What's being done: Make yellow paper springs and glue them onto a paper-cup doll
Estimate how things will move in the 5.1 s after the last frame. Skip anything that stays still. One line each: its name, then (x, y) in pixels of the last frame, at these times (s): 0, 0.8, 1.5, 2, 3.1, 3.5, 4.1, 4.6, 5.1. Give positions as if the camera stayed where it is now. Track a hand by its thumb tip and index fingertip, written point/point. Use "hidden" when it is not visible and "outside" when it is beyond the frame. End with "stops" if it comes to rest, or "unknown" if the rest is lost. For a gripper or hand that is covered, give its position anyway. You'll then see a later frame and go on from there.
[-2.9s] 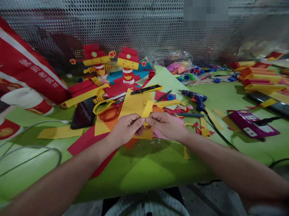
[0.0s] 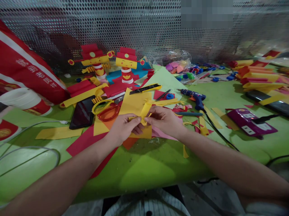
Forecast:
folded yellow paper spring: (143, 117) (142, 122) (144, 122) (145, 126) (143, 117) (145, 115) (144, 118) stops
left hand: (144, 120)/(143, 125) (142, 115)/(141, 123) (144, 120)/(142, 130) (144, 127)/(143, 129) (143, 115)/(143, 123) (147, 120)/(144, 127) (144, 119)/(141, 129) stops
right hand: (143, 120)/(145, 120) (147, 122)/(138, 119) (146, 119)/(144, 123) (143, 123)/(142, 124) (143, 118)/(145, 121) (142, 117)/(149, 119) (142, 119)/(146, 119) (146, 116)/(146, 120) (144, 120)/(144, 120)

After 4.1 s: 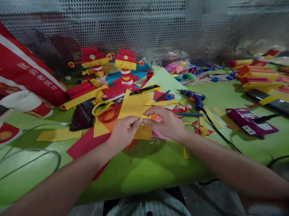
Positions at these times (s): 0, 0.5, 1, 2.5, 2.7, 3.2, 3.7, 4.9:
folded yellow paper spring: (144, 119) (145, 120) (144, 120) (145, 121) (145, 120) (145, 120) (146, 126) (151, 106)
scissors with red and yellow handles: (110, 108) (110, 108) (110, 108) (110, 108) (110, 108) (110, 108) (110, 108) (112, 101)
left hand: (144, 120)/(141, 130) (142, 120)/(141, 126) (142, 119)/(141, 125) (147, 127)/(144, 133) (144, 124)/(143, 130) (144, 123)/(142, 131) (139, 128)/(146, 127) (108, 113)/(110, 108)
right hand: (141, 120)/(145, 120) (146, 117)/(146, 121) (144, 122)/(144, 122) (144, 123)/(147, 116) (143, 121)/(147, 119) (140, 126)/(152, 133) (146, 123)/(144, 128) (152, 108)/(153, 108)

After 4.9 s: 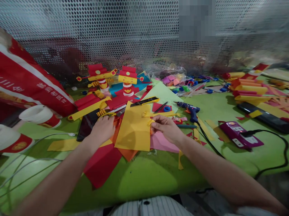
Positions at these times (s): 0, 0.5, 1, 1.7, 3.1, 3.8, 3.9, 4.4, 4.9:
folded yellow paper spring: (150, 122) (153, 116) (160, 113) (155, 117) (156, 115) (157, 116) (157, 116) (158, 116) (156, 118)
scissors with red and yellow handles: (115, 113) (104, 112) (139, 121) (140, 125) hidden (150, 125) (150, 125) (140, 124) (141, 126)
left hand: (112, 125)/(113, 119) (103, 118)/(99, 110) (129, 130)/(137, 117) (129, 131)/(139, 120) unknown
right hand: (151, 125)/(152, 123) (155, 119)/(156, 118) (159, 115)/(160, 114) (155, 122)/(158, 119) (156, 118)/(158, 117) (147, 135)/(147, 132) (147, 134)/(148, 132) (161, 114)/(163, 113) (156, 119)/(158, 119)

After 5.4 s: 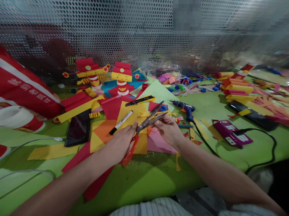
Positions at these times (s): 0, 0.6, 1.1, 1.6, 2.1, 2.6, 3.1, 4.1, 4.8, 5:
folded yellow paper spring: (154, 120) (154, 123) (150, 121) (144, 130) (141, 129) (142, 130) (143, 131) (137, 125) (130, 120) (130, 119)
scissors with red and yellow handles: (138, 129) (138, 131) (116, 116) (112, 120) stops
blue hot glue gun: (187, 109) (187, 109) (187, 109) (187, 109) (187, 109) (187, 109) (187, 109) (187, 109) (191, 104) (201, 96)
left hand: (133, 137)/(140, 124) (130, 138)/(139, 126) (115, 120)/(113, 112) (145, 132)/(148, 125) (145, 133)/(144, 125) (146, 137)/(144, 128) (146, 137)/(144, 131) (137, 129)/(136, 123) (130, 123)/(131, 120) (130, 123)/(130, 119)
right hand: (156, 123)/(156, 120) (156, 121)/(158, 119) (150, 124)/(149, 123) (148, 132)/(141, 131) (145, 132)/(139, 127) (145, 129)/(143, 128) (144, 131)/(145, 129) (166, 108)/(164, 110) (187, 107)/(192, 109) (188, 102)/(193, 105)

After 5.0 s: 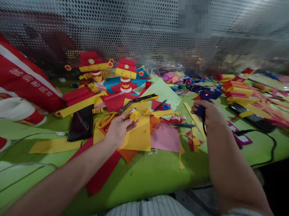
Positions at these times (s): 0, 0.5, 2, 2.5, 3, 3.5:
folded yellow paper spring: (134, 116) (134, 115) (140, 120) (135, 116) stops
blue hot glue gun: (206, 95) (170, 110) (165, 109) (166, 120) stops
left hand: (134, 119)/(135, 115) (135, 119)/(135, 115) (141, 124)/(142, 118) (137, 120)/(137, 114) stops
right hand: (192, 101)/(197, 104) (165, 123)/(163, 122) (162, 121)/(159, 123) (159, 132)/(156, 130) stops

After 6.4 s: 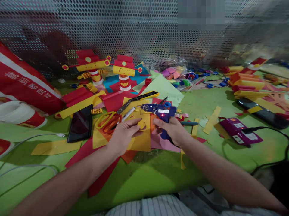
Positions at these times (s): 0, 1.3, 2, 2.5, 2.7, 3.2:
folded yellow paper spring: (142, 124) (134, 116) (135, 119) (139, 128) (144, 128) (146, 128)
blue hot glue gun: (163, 112) (163, 119) (195, 100) (189, 106) stops
left hand: (144, 126)/(144, 121) (136, 119)/(135, 113) (137, 120)/(137, 115) (142, 133)/(145, 120) (142, 132)/(148, 121) (147, 135)/(151, 122)
right hand: (152, 120)/(155, 125) (155, 130)/(160, 132) (189, 94)/(188, 102) (161, 111)/(162, 116) (142, 131)/(142, 127) (146, 132)/(145, 128)

